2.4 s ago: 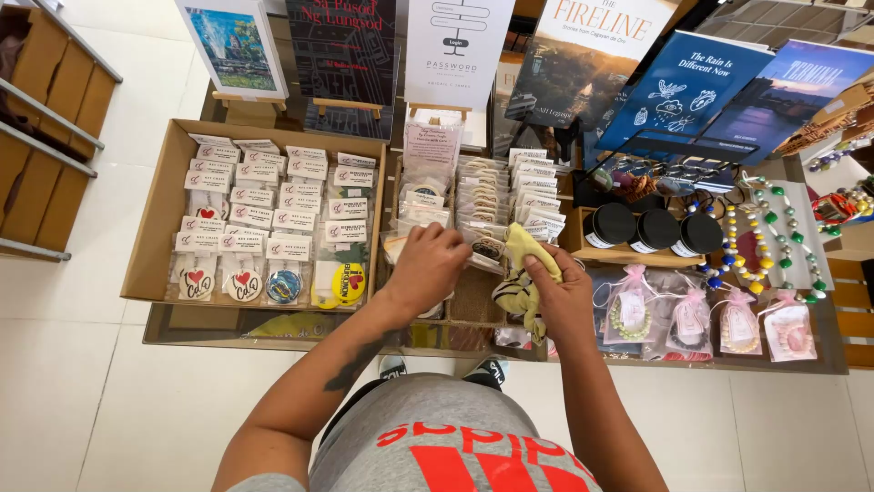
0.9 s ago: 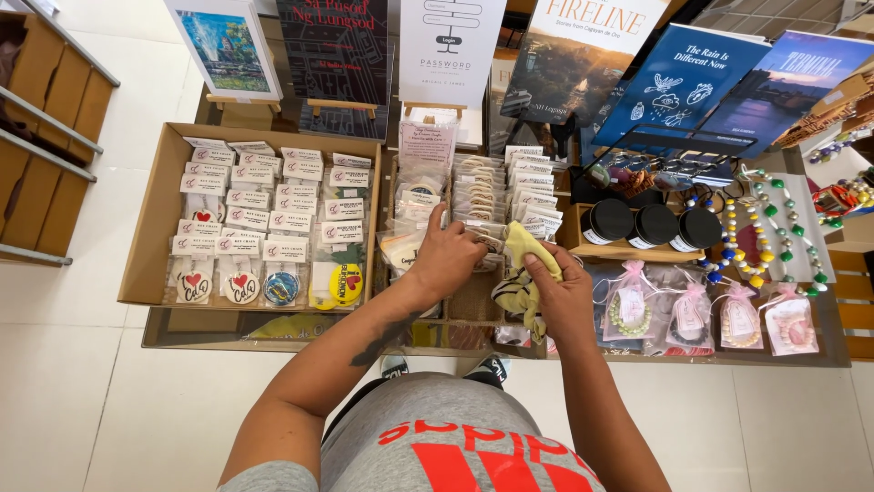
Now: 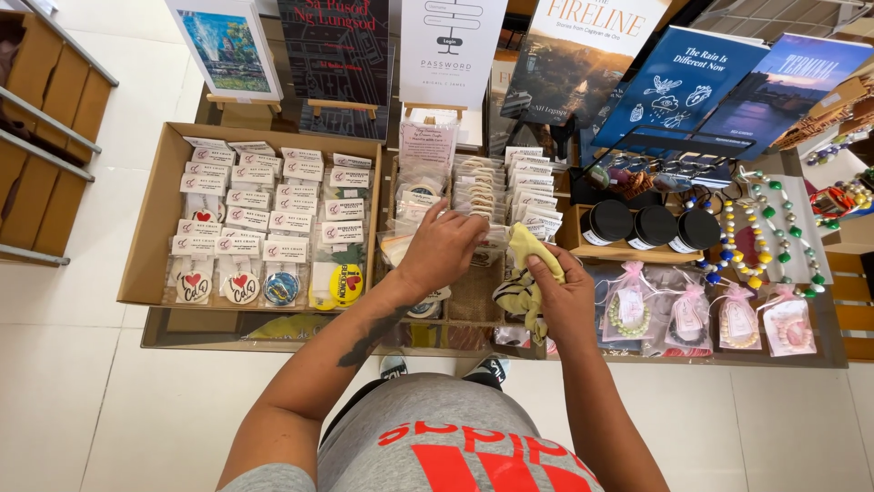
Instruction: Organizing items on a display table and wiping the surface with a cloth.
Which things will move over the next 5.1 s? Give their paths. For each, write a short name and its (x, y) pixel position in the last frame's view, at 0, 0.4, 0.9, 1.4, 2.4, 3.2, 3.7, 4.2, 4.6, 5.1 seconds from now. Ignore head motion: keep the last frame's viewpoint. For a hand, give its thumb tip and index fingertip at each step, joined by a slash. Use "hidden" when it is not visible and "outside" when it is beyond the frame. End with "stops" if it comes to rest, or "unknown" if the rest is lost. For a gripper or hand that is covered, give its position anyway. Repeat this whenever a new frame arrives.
yellow cleaning cloth: (524, 277) (495, 265) (509, 270) (512, 272) (520, 273) (503, 247) (499, 276) (505, 273) (519, 274) (521, 275)
bagged white 'I love Cagayan de Oro' magnet: (489, 239) (479, 247) (425, 207) (425, 212) (413, 208) (413, 208) hidden hidden hidden hidden
bagged round-emblem souvenir magnet: hidden hidden (471, 250) (471, 250) (482, 240) (480, 249) (433, 191) (422, 204) (409, 203) (409, 203)
left hand: (478, 234)/(482, 232) (482, 231)/(485, 226) (421, 197)/(423, 196) (422, 206)/(425, 187) (463, 253)/(475, 247) (482, 241)/(480, 231) (424, 184)/(424, 172) (412, 200)/(414, 181) (465, 222)/(468, 217) (467, 247)/(475, 239)
right hand: (533, 258)/(531, 246) (488, 270)/(491, 254) (509, 259)/(513, 246) (511, 262)/(514, 249) (525, 259)/(524, 249) (496, 259)/(500, 243) (495, 266)/(498, 249) (504, 263)/(508, 248) (524, 257)/(521, 248) (527, 258)/(525, 248)

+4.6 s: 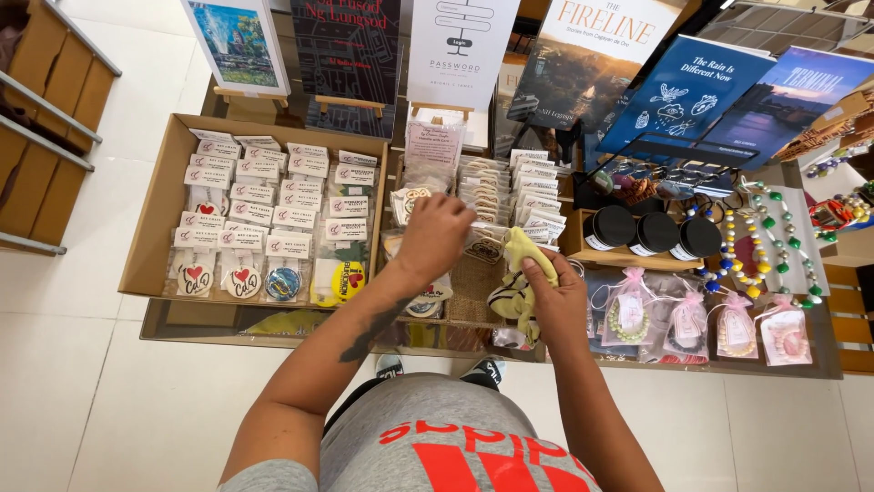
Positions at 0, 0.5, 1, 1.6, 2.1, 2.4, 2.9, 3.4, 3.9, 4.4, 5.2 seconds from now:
yellow cleaning cloth: (520, 277) (523, 279) (524, 271) (516, 269) (517, 272) (518, 273) (519, 276) (519, 277) (520, 278) (527, 273) (475, 241)
bagged CDO emblem souvenir magnet: (485, 245) (490, 240) (491, 232) (448, 201) (422, 205) (422, 204) (411, 202) stops
left hand: (468, 225)/(470, 219) (469, 250)/(477, 242) (489, 226)/(482, 219) (439, 199)/(439, 191) (415, 200)/(407, 185) (417, 208)/(406, 182) (453, 227)/(465, 214) (452, 237)/(468, 222) (458, 239)/(469, 229) (471, 240)/(475, 227) (462, 297)/(466, 263)
right hand: (526, 261)/(524, 252) (529, 262)/(527, 252) (529, 258)/(531, 246) (519, 256)/(523, 246) (520, 257)/(520, 246) (523, 259)/(523, 248) (525, 259)/(524, 250) (524, 263)/(523, 252) (526, 261)/(524, 252) (541, 253)/(542, 237) (482, 250)/(481, 225)

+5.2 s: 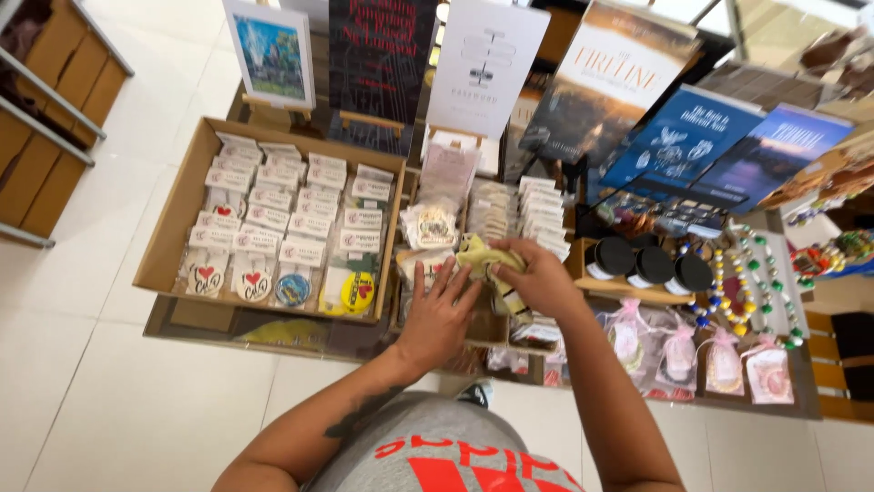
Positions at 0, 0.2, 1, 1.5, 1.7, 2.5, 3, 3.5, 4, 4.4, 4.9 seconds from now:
yellow cleaning cloth: (488, 262) (511, 233) (476, 256) (482, 256) (479, 261) (474, 264) (492, 263) (445, 221) (550, 267) (557, 271) (545, 269)
bagged CDO emblem souvenir magnet: (432, 225) (432, 225) (432, 225) (432, 225) (432, 225) (432, 225) (435, 208) (440, 210) (492, 245) (504, 254) (497, 256)
left hand: (471, 315)/(477, 282) (466, 309)/(475, 278) (454, 298)/(465, 271) (456, 291)/(468, 265) (463, 295)/(469, 268) (430, 237)/(414, 204) (428, 222)/(420, 216) (441, 221)/(442, 201) (482, 240)/(486, 230) (497, 253)/(503, 249) (479, 255)/(493, 253)
right hand: (494, 271)/(494, 248) (521, 234)/(528, 212) (462, 301)/(464, 274) (463, 305)/(468, 270) (466, 306)/(470, 272) (462, 298)/(468, 273) (492, 268)/(489, 247) (454, 251)/(445, 225) (557, 240)/(552, 247) (562, 248)/(557, 248) (544, 251)/(540, 251)

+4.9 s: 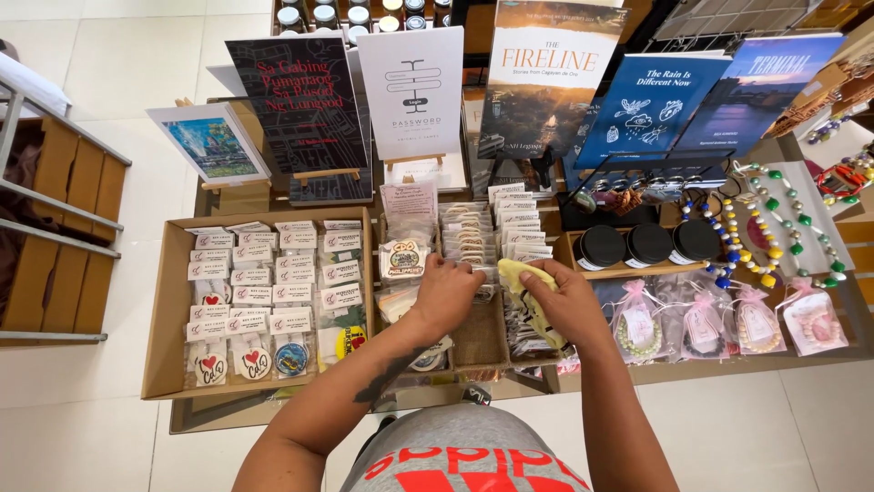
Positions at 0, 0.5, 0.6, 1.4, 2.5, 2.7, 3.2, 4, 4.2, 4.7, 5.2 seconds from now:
yellow cleaning cloth: (529, 294) (527, 295) (525, 294) (481, 296) (441, 271) (431, 309) (499, 317) (522, 310) (528, 310) (533, 311) (511, 319)
bagged round-emblem souvenir magnet: (404, 258) (404, 258) (404, 258) (404, 258) (418, 252) (418, 253) (462, 281) (476, 302) (482, 309) (480, 303) hidden
left hand: (461, 288)/(476, 282) (463, 281)/(466, 270) (453, 274)/(457, 263) (406, 273)/(387, 250) (410, 254)/(413, 239) (399, 251)/(403, 235) (448, 273)/(453, 265) (462, 307)/(469, 298) (463, 318)/(475, 305) (461, 309)/(478, 296) (455, 291)/(467, 271)
right hand: (522, 276)/(521, 273) (523, 273)/(520, 271) (522, 275)/(520, 269) (476, 285)/(472, 267) (440, 278)/(429, 255) (433, 315)/(419, 299) (494, 295)/(487, 274) (515, 291)/(514, 277) (525, 283)/(527, 271) (527, 284)/(529, 273) (507, 306)/(489, 262)

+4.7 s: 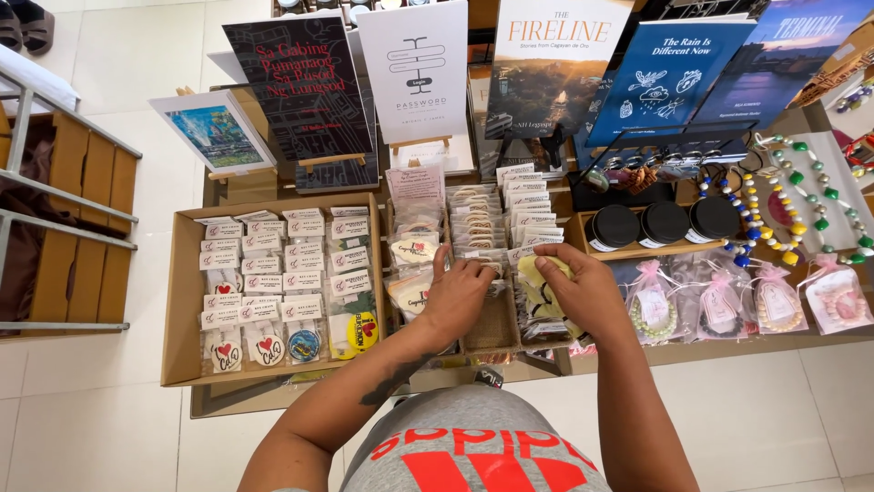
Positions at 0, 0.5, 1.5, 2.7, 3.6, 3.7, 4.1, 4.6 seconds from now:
yellow cleaning cloth: (544, 288) (522, 296) (541, 286) (519, 285) (514, 285) (516, 286) (506, 273) (545, 245)
bagged white 'I love Cagayan de Oro' magnet: (414, 249) (414, 249) (414, 249) (414, 249) (413, 253) (411, 252) (415, 229) (422, 248)
left hand: (470, 288)/(487, 274) (464, 270)/(475, 249) (407, 239)/(410, 229) (421, 264)/(399, 237) (423, 266)/(408, 231) (421, 255)/(408, 231) (411, 222)/(412, 221) (425, 243)/(428, 222)
right hand: (537, 261)/(539, 250) (517, 284)/(498, 240) (535, 261)/(526, 241) (524, 251)/(514, 240) (517, 255)/(508, 244) (519, 256)/(510, 245) (508, 247)/(503, 233) (541, 232)/(543, 214)

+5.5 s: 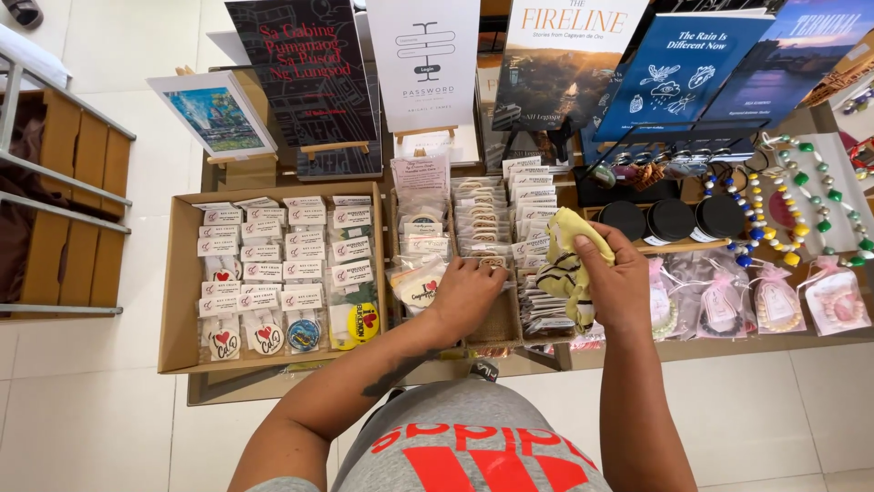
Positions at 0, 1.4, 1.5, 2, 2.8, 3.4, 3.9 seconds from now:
yellow cleaning cloth: (571, 262) (507, 279) (505, 284) (483, 272) (446, 244) stops
bagged white 'I love Cagayan de Oro' magnet: (419, 287) (431, 288) (430, 291) (426, 246) (416, 250) (429, 252) (426, 255)
left hand: (481, 293)/(496, 277) (420, 295)/(413, 277) (415, 283)/(412, 279) (412, 242)/(412, 245) (412, 238)/(424, 230) (423, 247)/(442, 236) (430, 253)/(442, 233)
right hand: (580, 238)/(580, 226) (508, 258)/(506, 245) (503, 262)/(501, 249) (484, 257)/(485, 240) (450, 254)/(441, 238) (445, 265)/(441, 245) (446, 259)/(448, 238)

